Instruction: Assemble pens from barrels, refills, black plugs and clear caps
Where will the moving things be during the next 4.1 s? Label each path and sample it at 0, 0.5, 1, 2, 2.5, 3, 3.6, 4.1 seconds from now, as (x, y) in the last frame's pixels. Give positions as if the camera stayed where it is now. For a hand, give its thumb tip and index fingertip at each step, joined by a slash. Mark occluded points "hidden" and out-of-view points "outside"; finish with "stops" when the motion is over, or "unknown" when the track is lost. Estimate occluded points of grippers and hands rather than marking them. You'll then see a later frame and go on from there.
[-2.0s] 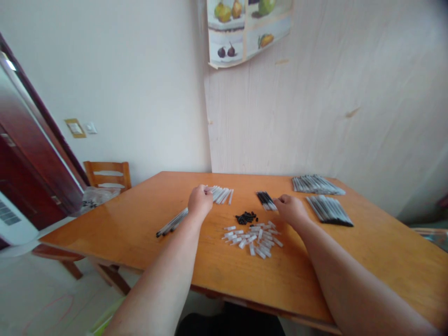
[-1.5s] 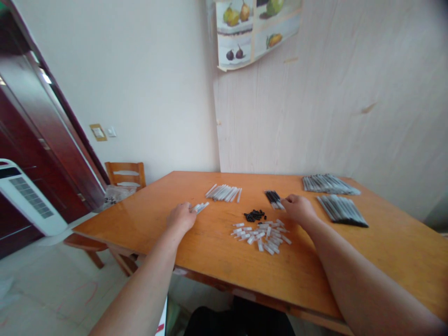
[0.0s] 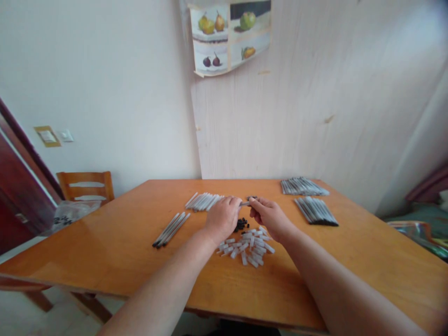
translucent pen barrel: (234, 205) (238, 208) (221, 202) (220, 207) (224, 201) stops
clear pen cap: (247, 203) (251, 202) (261, 197) (255, 226) hidden hidden hidden hidden
small black plug: hidden hidden hidden (222, 222) (234, 216) stops
left hand: (239, 209)/(240, 207) (243, 208)/(244, 210) (223, 199)/(225, 204) (222, 203)/(223, 200) (226, 201)/(226, 199) (228, 201)/(227, 202) stops
right hand: (251, 198)/(251, 209) (253, 196)/(255, 208) (265, 197)/(265, 200) (256, 217)/(254, 221) (236, 218)/(240, 228) (238, 215)/(240, 222) stops

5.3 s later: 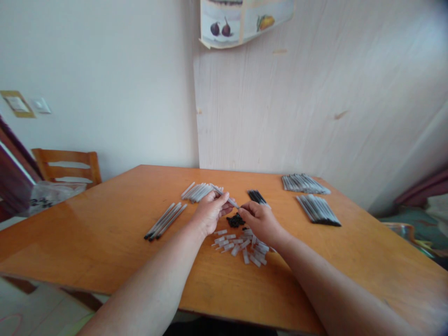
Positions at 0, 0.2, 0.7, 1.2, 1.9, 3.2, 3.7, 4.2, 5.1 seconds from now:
translucent pen barrel: (224, 196) (224, 196) (218, 196) (219, 198) (197, 187) (202, 183) (193, 179) (191, 187) (192, 187)
small black plug: (239, 208) (238, 211) (241, 220) hidden hidden hidden hidden hidden hidden
thin black ink refill: hidden hidden (232, 205) (237, 209) (239, 195) hidden hidden hidden hidden
left hand: (229, 193)/(227, 196) (228, 193)/(225, 196) (221, 191)/(219, 194) (224, 192)/(222, 197) (205, 184)/(204, 188) (201, 193)/(201, 189) (192, 187)/(190, 185) (190, 195)/(192, 193) (192, 192)/(192, 192)
right hand: (240, 212)/(241, 216) (241, 213)/(242, 215) (244, 221)/(244, 222) (244, 213)/(244, 220) (257, 205)/(258, 209) (277, 198)/(276, 203) stops

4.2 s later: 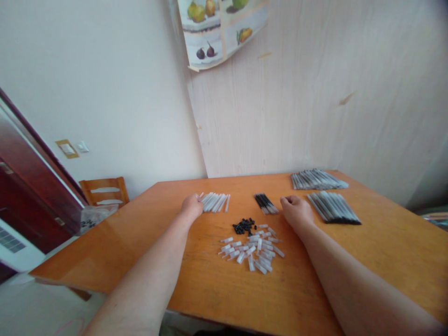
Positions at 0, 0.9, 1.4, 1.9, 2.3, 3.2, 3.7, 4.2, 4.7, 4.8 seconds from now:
translucent pen barrel: hidden hidden hidden hidden hidden (176, 215) (244, 207) stops
clear pen cap: hidden hidden hidden hidden hidden (182, 206) (257, 201) stops
left hand: (200, 206)/(201, 204) (201, 203)/(201, 202) (186, 208)/(186, 209) (178, 220)/(177, 221) (179, 225)/(177, 227) (178, 214)/(178, 216) (245, 208)/(246, 209) (249, 211)/(247, 214) (251, 213)/(252, 217) (252, 213)/(252, 218)
right hand: (283, 199)/(283, 204) (282, 199)/(282, 204) (282, 200)/(282, 204) (282, 200)/(283, 205) (281, 201)/(283, 205) (281, 197)/(281, 204) (259, 197)/(256, 210) (255, 199)/(257, 208) stops

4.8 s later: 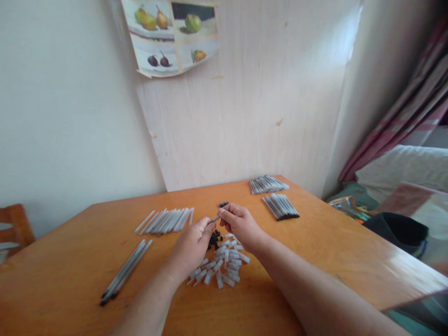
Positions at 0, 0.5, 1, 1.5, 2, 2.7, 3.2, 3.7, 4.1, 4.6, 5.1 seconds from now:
translucent pen barrel: (208, 224) (193, 225) (187, 224) (187, 225) (187, 228) (192, 222) stops
clear pen cap: (221, 216) (228, 215) (229, 227) (231, 235) (229, 237) hidden hidden hidden hidden hidden hidden
small black plug: hidden hidden hidden hidden (185, 252) (208, 235) (211, 227) stops
left hand: (217, 226)/(218, 232) (198, 218)/(202, 224) (194, 217)/(197, 221) (193, 216)/(196, 221) (194, 219)/(195, 221) (192, 218)/(191, 215) (199, 219)/(198, 216) stops
right hand: (219, 211)/(222, 219) (231, 210)/(231, 213) (231, 228)/(233, 231) (235, 231)/(241, 235) (235, 231)/(240, 235) (213, 232)/(219, 245) (210, 228)/(215, 237) (212, 231)/(215, 234) (212, 229)/(215, 241) stops

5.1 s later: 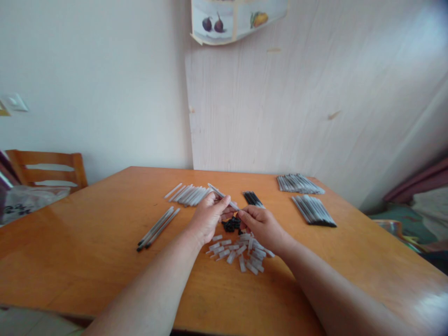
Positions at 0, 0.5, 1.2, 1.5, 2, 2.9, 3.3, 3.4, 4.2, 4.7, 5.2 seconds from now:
translucent pen barrel: (223, 197) (222, 197) (222, 197) (222, 199) (220, 199) (218, 200) (212, 197) (205, 196) (201, 192) (199, 187) (192, 183)
thin black ink refill: hidden hidden hidden hidden hidden (236, 208) (232, 204) (233, 203) (262, 204) (261, 202) (259, 201)
left hand: (232, 197)/(227, 199) (232, 198)/(228, 202) (233, 199)/(229, 202) (231, 198)/(228, 202) (227, 195)/(224, 200) (225, 197)/(224, 201) (220, 194)/(219, 198) (213, 192)/(212, 195) (212, 192)/(208, 196) (212, 194)/(206, 194) (195, 193)/(195, 189)
right hand: (240, 212)/(241, 223) (239, 212)/(239, 221) (239, 215)/(240, 216) (241, 214)/(240, 219) (241, 216)/(241, 216) (242, 212)/(240, 218) (249, 211)/(248, 215) (252, 210)/(252, 214) (268, 206)/(269, 211) (269, 205)/(270, 210) (267, 202)/(269, 209)

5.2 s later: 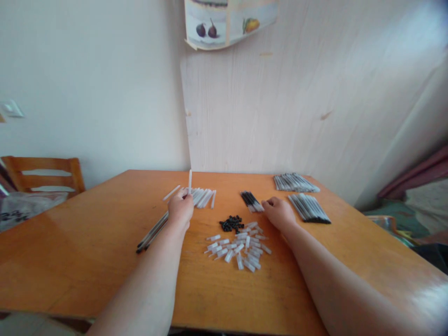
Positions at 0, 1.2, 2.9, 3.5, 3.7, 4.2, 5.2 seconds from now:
translucent pen barrel: (190, 185) (183, 196) hidden hidden hidden hidden hidden
translucent pen barrel: hidden hidden hidden (159, 224) (158, 227) (209, 207) (243, 209)
left hand: (193, 195)/(193, 191) (189, 201)/(189, 200) (158, 217)/(159, 220) (165, 229)/(162, 230) (166, 230)/(161, 232) (207, 211)/(206, 211) (243, 213)/(243, 213)
right hand: (264, 202)/(266, 208) (265, 201)/(266, 208) (257, 198)/(263, 211) (257, 199)/(264, 212) (257, 198)/(263, 211) (252, 197)/(255, 209) (258, 190)/(260, 202)

